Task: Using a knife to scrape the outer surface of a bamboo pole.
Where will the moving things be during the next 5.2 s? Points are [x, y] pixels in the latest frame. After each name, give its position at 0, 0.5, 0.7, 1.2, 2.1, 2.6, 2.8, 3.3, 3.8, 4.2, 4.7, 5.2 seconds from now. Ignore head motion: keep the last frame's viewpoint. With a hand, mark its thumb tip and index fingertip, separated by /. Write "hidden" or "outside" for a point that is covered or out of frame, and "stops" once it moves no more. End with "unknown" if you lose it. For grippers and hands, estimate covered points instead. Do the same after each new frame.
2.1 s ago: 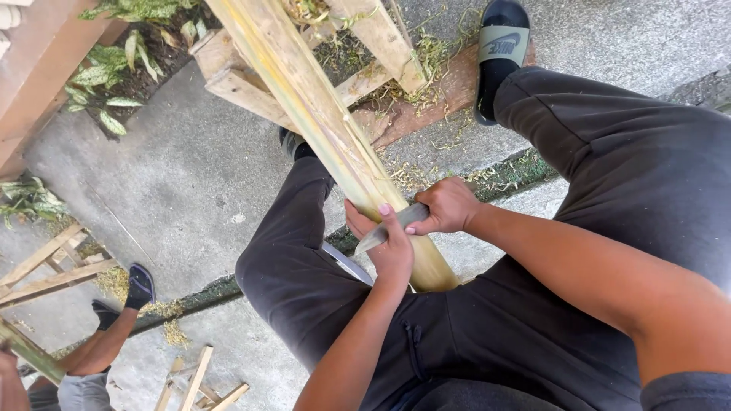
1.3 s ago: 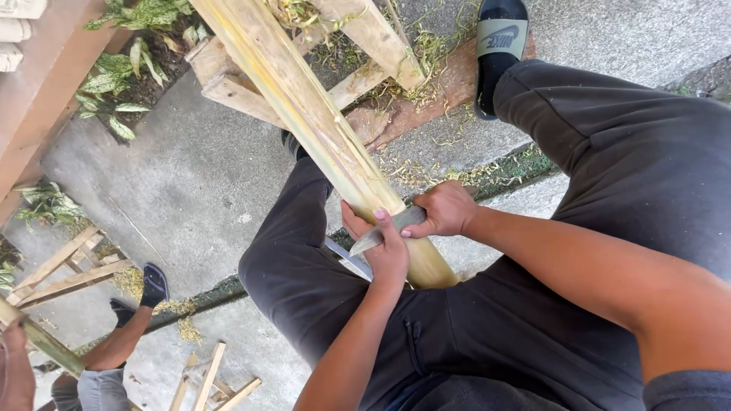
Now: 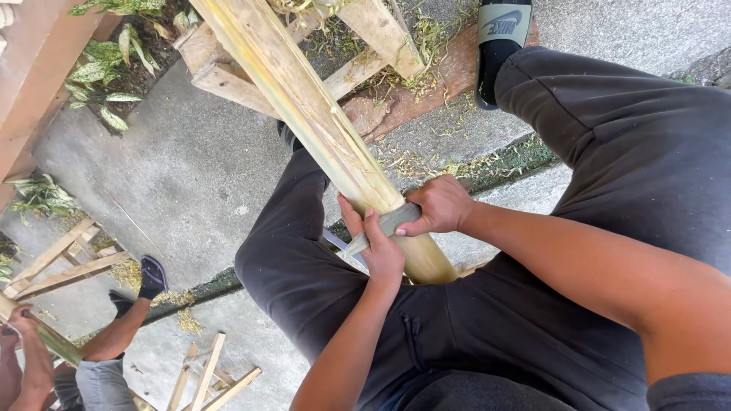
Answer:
long knife with dark handle: [397, 217] [399, 217] [398, 215] [393, 203] [399, 218] [399, 212] [397, 209] [388, 192] [397, 207] [395, 207] stops
left hand: [366, 212]/[342, 195] [386, 218]/[344, 200] [385, 217]/[343, 200] [379, 207]/[340, 192] [388, 217]/[345, 199] [389, 215]/[346, 196] [386, 210]/[343, 192] [376, 194]/[343, 180] [384, 207]/[336, 186] [382, 206]/[337, 187] [377, 202]/[338, 185] [376, 204]/[335, 186]
right hand: [398, 233]/[424, 210] [399, 235]/[425, 210] [397, 231]/[422, 205] [390, 222]/[419, 203] [398, 231]/[423, 208] [400, 231]/[424, 207] [397, 228]/[424, 206] [383, 206]/[416, 193] [392, 223]/[419, 198] [391, 222]/[417, 198] [388, 218]/[416, 195] [387, 222]/[417, 192]

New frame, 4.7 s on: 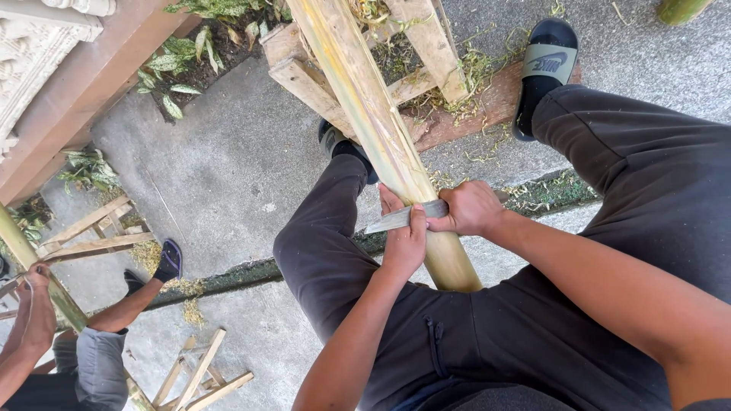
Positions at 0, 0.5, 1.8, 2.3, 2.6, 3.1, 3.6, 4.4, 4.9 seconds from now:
long knife with dark handle: [431, 210] [430, 209] [431, 206] [430, 191] [439, 211] [435, 207] [436, 203] [423, 176] [418, 167]
left hand: [418, 205]/[381, 185] [417, 207]/[379, 186] [418, 204]/[382, 184] [420, 195]/[384, 181] [424, 205]/[381, 188] [424, 205]/[379, 189] [425, 203]/[377, 184] [409, 176]/[369, 168] [402, 165]/[384, 155]
right hand: [424, 224]/[453, 207] [423, 228]/[454, 205] [423, 223]/[453, 199] [423, 211]/[454, 194] [430, 223]/[459, 208] [428, 222]/[457, 206] [429, 223]/[457, 205] [416, 192]/[447, 177] [408, 183]/[442, 168]

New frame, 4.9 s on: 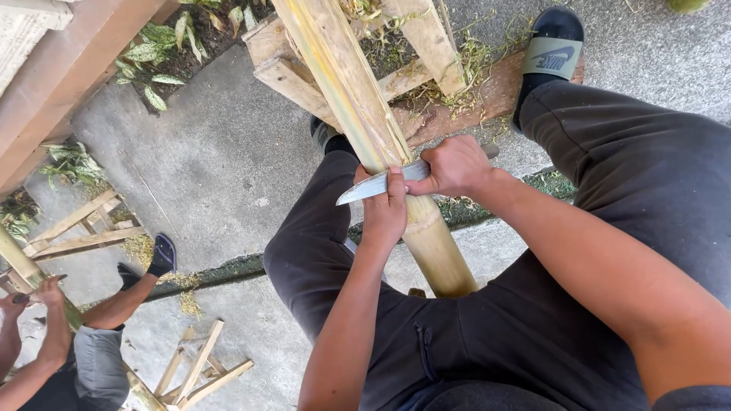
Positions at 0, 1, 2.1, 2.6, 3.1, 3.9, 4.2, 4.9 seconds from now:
long knife with dark handle: [413, 172] [388, 101] [341, 11] [374, 4] outside [506, 22] [477, 17] [404, 108]
left hand: [397, 171]/[378, 160] [366, 97]/[373, 106] outside/[328, 43] [310, 2]/[318, 41] [310, 30]/[305, 45] [394, 147]/[356, 135] [372, 146]/[358, 133] [357, 145]/[358, 131]
right hand: [404, 190]/[439, 173] [372, 118]/[415, 108] unknown

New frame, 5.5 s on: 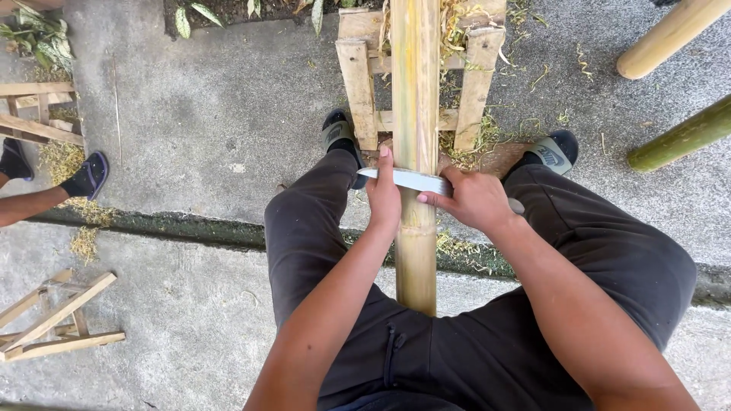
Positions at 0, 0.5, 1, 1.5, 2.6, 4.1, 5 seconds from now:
long knife with dark handle: [435, 185] [437, 182] [436, 176] [438, 142] [442, 127] [437, 88] [441, 41]
scraped pale bamboo pole: [416, 139] [416, 134] [418, 133] [419, 128] [419, 113] [417, 123] [422, 115]
left hand: [382, 153]/[398, 159] [392, 149]/[402, 149] [390, 143]/[405, 151] [390, 106]/[409, 134] [402, 91]/[418, 118] [396, 48]/[412, 92] outside/[412, 49]
right hand: [418, 199]/[448, 182] [415, 193]/[455, 189] [415, 187]/[455, 182] [412, 149]/[455, 150] [418, 136]/[460, 137] [413, 91]/[456, 102] [413, 48]/[460, 57]

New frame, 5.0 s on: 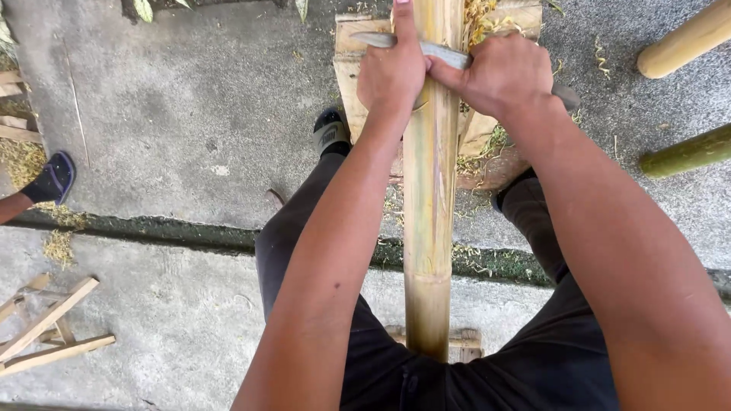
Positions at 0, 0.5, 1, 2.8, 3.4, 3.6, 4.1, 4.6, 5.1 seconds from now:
long knife with dark handle: [459, 60] [457, 50] [456, 59] outside outside [466, 38] [586, 47] [556, 191] [481, 248]
scraped pale bamboo pole: [432, 148] [428, 142] [429, 145] [433, 144] [432, 147] [427, 154] [435, 171] [437, 193] [423, 174]
left hand: [401, 5]/[421, 64] outside/[407, 45] [399, 4]/[421, 50] outside/[418, 16] outside/[410, 3] outside/[419, 19] [472, 107]/[395, 64] [466, 272]/[404, 227] [396, 257]/[390, 249]
right hand: [425, 70]/[480, 79] [424, 53]/[479, 62] [428, 59]/[483, 74] [430, 0]/outside [441, 19]/[476, 19] [436, 31]/[483, 36] [558, 47]/[549, 72] [530, 210]/[523, 190] [459, 249]/[488, 241]

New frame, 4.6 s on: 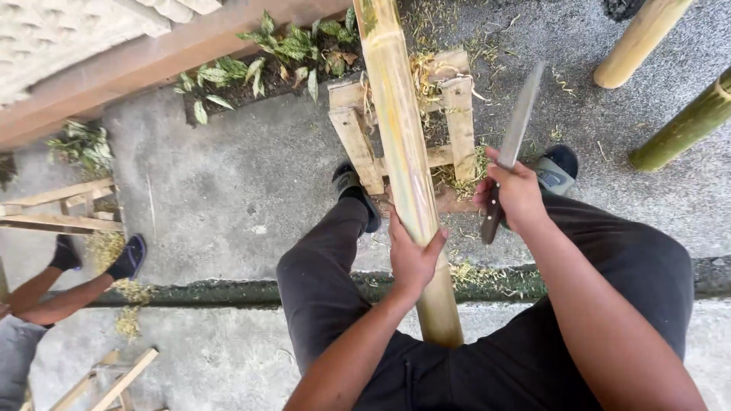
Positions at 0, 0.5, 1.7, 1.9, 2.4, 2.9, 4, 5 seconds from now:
long knife with dark handle: [509, 151] [454, 205] [446, 208] [446, 224] [445, 219] [440, 206] [437, 160] [425, 106]
scraped pale bamboo pole: [408, 166] [402, 162] [416, 175] [414, 167] [413, 168] [414, 169] [420, 175] [416, 168]
left hand: [444, 228]/[388, 201] [391, 234]/[388, 232] [415, 184]/[400, 168] [417, 201]/[401, 182] [418, 194]/[396, 174] [413, 180]/[392, 161] [405, 131]/[391, 139] [392, 75]/[382, 85]
right hand: [492, 170]/[486, 159] [431, 205]/[463, 203] [420, 223]/[454, 216] [422, 236]/[455, 225] [422, 231]/[454, 224] [417, 218]/[446, 207] [410, 174]/[450, 172] [402, 118]/[444, 118]

